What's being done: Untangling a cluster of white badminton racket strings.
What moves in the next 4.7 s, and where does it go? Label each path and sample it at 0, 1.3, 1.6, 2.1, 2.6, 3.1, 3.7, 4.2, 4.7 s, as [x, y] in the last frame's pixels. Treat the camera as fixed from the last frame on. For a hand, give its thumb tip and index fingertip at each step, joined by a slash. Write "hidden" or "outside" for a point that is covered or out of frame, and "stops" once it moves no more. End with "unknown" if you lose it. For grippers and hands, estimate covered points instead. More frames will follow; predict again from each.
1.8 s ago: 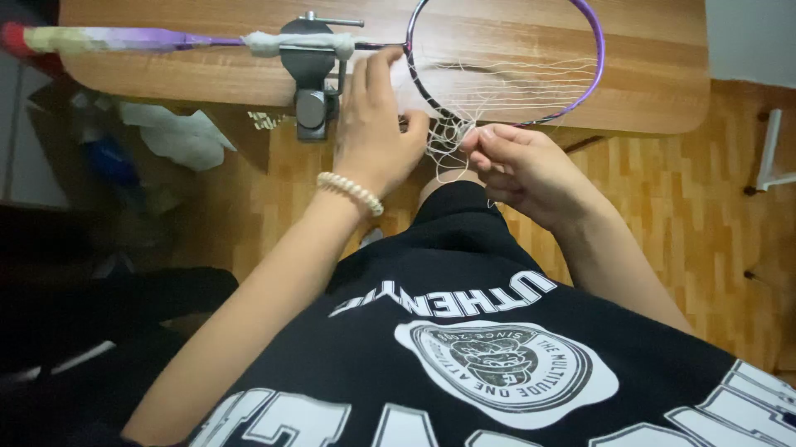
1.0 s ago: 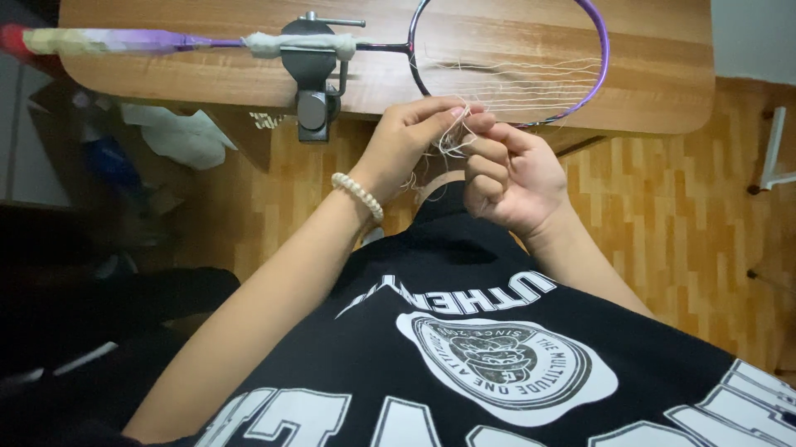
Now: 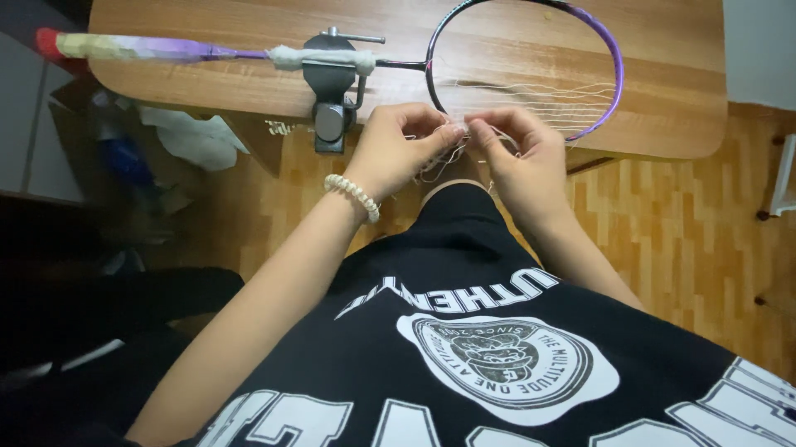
tangled white racket string: [450, 147] [448, 136] [447, 139] [441, 139] [431, 157] [425, 151] [366, 106] [329, 75] [344, 60]
left hand: [461, 131]/[455, 133] [455, 121]/[453, 122] [452, 117]/[453, 123] [452, 116]/[457, 122] [439, 104]/[453, 116] [419, 105]/[432, 115] [347, 27]/[355, 40] [338, 22]/[346, 39] [349, 33]/[354, 39]
right hand: [473, 126]/[473, 116] [475, 128]/[478, 129] [475, 124]/[478, 126] [476, 116]/[472, 117] [486, 115]/[454, 124] [475, 117]/[465, 136] [541, 126]/[517, 137] [389, 160]/[405, 95] [401, 125]/[409, 84]

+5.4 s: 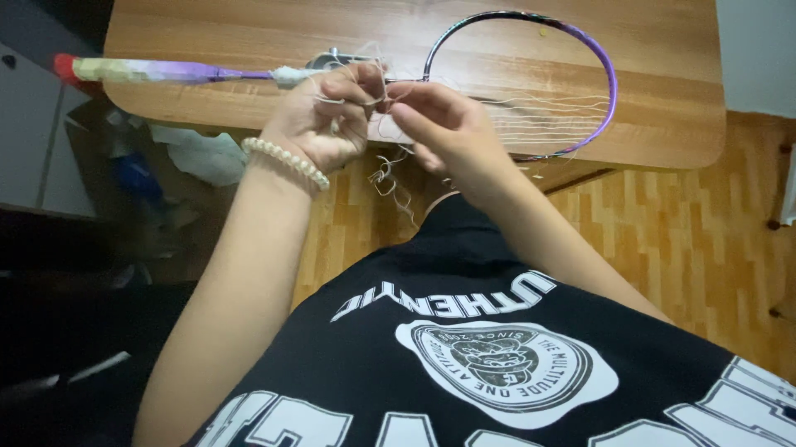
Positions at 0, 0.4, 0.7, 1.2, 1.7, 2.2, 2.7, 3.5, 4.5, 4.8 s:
tangled white racket string: [371, 106] [357, 114] [347, 125] [371, 133] [397, 144] [415, 159] [412, 144] [427, 160] [447, 177] [441, 183]
left hand: [357, 68]/[368, 66] [344, 66]/[357, 69] [348, 76]/[365, 91] [374, 73]/[385, 94] [394, 85]/[404, 78] [431, 123]/[435, 94] [423, 115]/[430, 92] [439, 142]/[441, 121] [463, 139]/[469, 164] [424, 140]/[444, 158]
right hand: [401, 117]/[390, 100] [424, 104]/[418, 134] [502, 78]/[481, 108] [495, 118]/[469, 136] [495, 159]/[471, 175] [540, 123]/[506, 141] [490, 162]/[465, 167] [501, 131]/[483, 146] [489, 118]/[470, 129] [529, 97]/[508, 109]

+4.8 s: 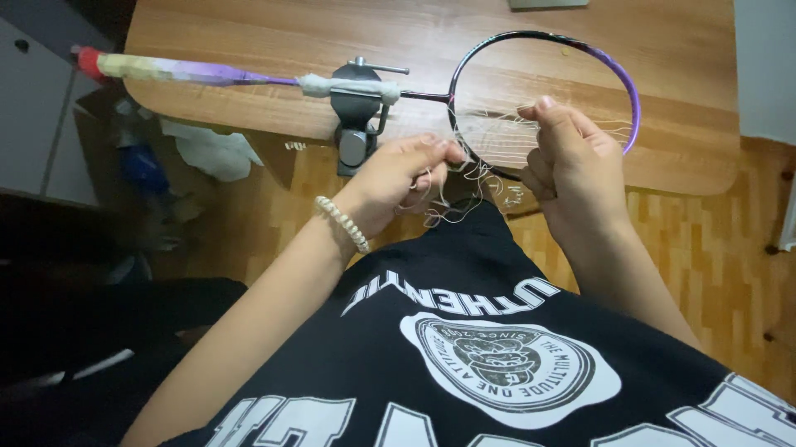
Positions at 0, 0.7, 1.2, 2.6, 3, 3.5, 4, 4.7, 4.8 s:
tangled white racket string: [454, 184] [412, 149] [413, 152] [425, 158] [439, 165] [432, 159] [424, 180] [431, 181] [435, 179]
left hand: [440, 141]/[457, 160] [397, 112]/[399, 129] [379, 103]/[392, 116] [424, 105]/[450, 126] [413, 116]/[443, 129] [413, 149]/[429, 163] [402, 110]/[440, 143] [438, 138]/[448, 119] [443, 134]/[449, 119]
right hand: [547, 104]/[525, 115] [549, 111]/[527, 125] [511, 144]/[490, 154] [463, 135]/[479, 85] [457, 132]/[453, 119] [474, 132]/[466, 142] [458, 142]/[441, 157] [465, 141]/[446, 150] [469, 135]/[458, 149]

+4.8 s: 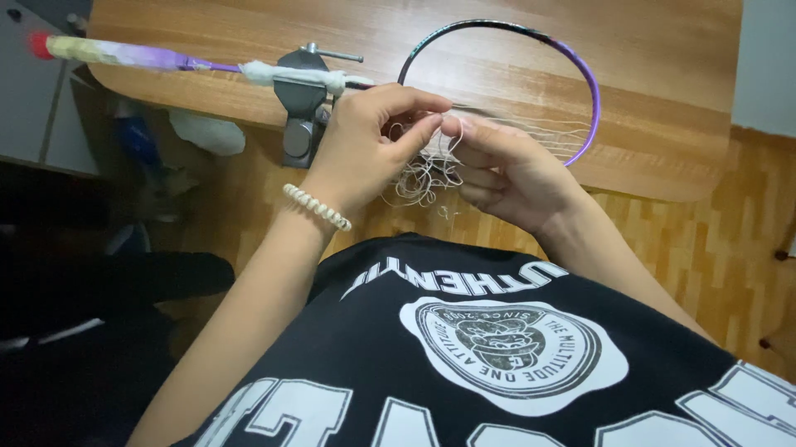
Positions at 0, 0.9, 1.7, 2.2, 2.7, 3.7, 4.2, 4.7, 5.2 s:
tangled white racket string: [428, 168] [418, 176] [409, 176] [399, 177] [399, 182] [407, 184] [414, 173] [389, 169] [310, 141]
left hand: [436, 121]/[443, 106] [435, 120]/[431, 119] [424, 119]/[421, 119] [410, 121]/[408, 126] [420, 143]/[411, 143] [426, 129]/[416, 134] [431, 131]/[415, 137] [378, 120]/[376, 130] [299, 89]/[307, 100]
right hand: [463, 123]/[451, 137] [459, 115]/[452, 95] [457, 119]/[451, 138] [449, 127]/[443, 127] [454, 126]/[441, 128] [466, 134]/[461, 122] [435, 146]/[440, 143] [498, 130]/[482, 139] [524, 274]/[538, 281]

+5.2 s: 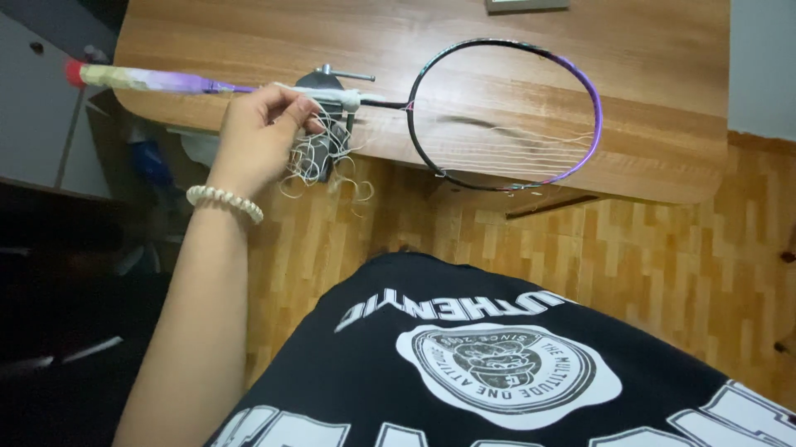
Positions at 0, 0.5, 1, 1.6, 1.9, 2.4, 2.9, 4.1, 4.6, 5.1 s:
tangled white racket string: [318, 151] [388, 180] [402, 162] [453, 156] [457, 160] [436, 151] [339, 134] [414, 171] [428, 169] [431, 165]
left hand: [307, 101]/[315, 112] [399, 140]/[396, 151] [395, 123]/[384, 123] [366, 112]/[356, 113] [370, 117]/[358, 115] [349, 115]/[341, 114] [320, 101]/[324, 109] [415, 144]/[418, 137] [436, 141]/[426, 160] [431, 136]/[427, 149]
right hand: [537, 278]/[551, 285] [462, 192]/[458, 166] [513, 117]/[507, 131] [662, 142]/[661, 190] [659, 154]/[662, 195] [709, 149]/[693, 182] [651, 200]/[648, 236] [422, 152]/[427, 139] [459, 132]/[447, 128] [444, 139]/[441, 139]

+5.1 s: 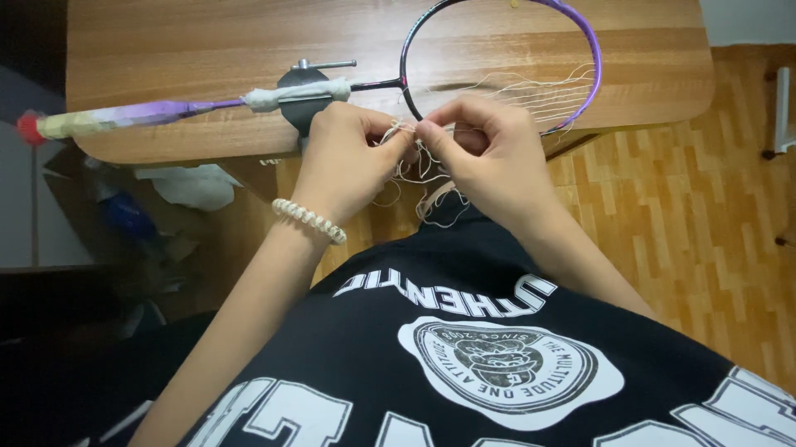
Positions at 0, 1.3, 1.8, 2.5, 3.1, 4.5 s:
tangled white racket string: [418, 159] [431, 142] [436, 142] [437, 139] [439, 141] [443, 144]
left hand: [412, 130]/[411, 143] [421, 124]/[427, 115] [418, 119]/[425, 117] [423, 117]/[427, 123] [425, 121]/[428, 122] [425, 120]/[433, 129]
right hand: [426, 132]/[423, 132] [438, 113]/[436, 117] [441, 111]/[433, 117] [444, 111]/[436, 114] [443, 116]/[446, 117] [448, 111]/[452, 113]

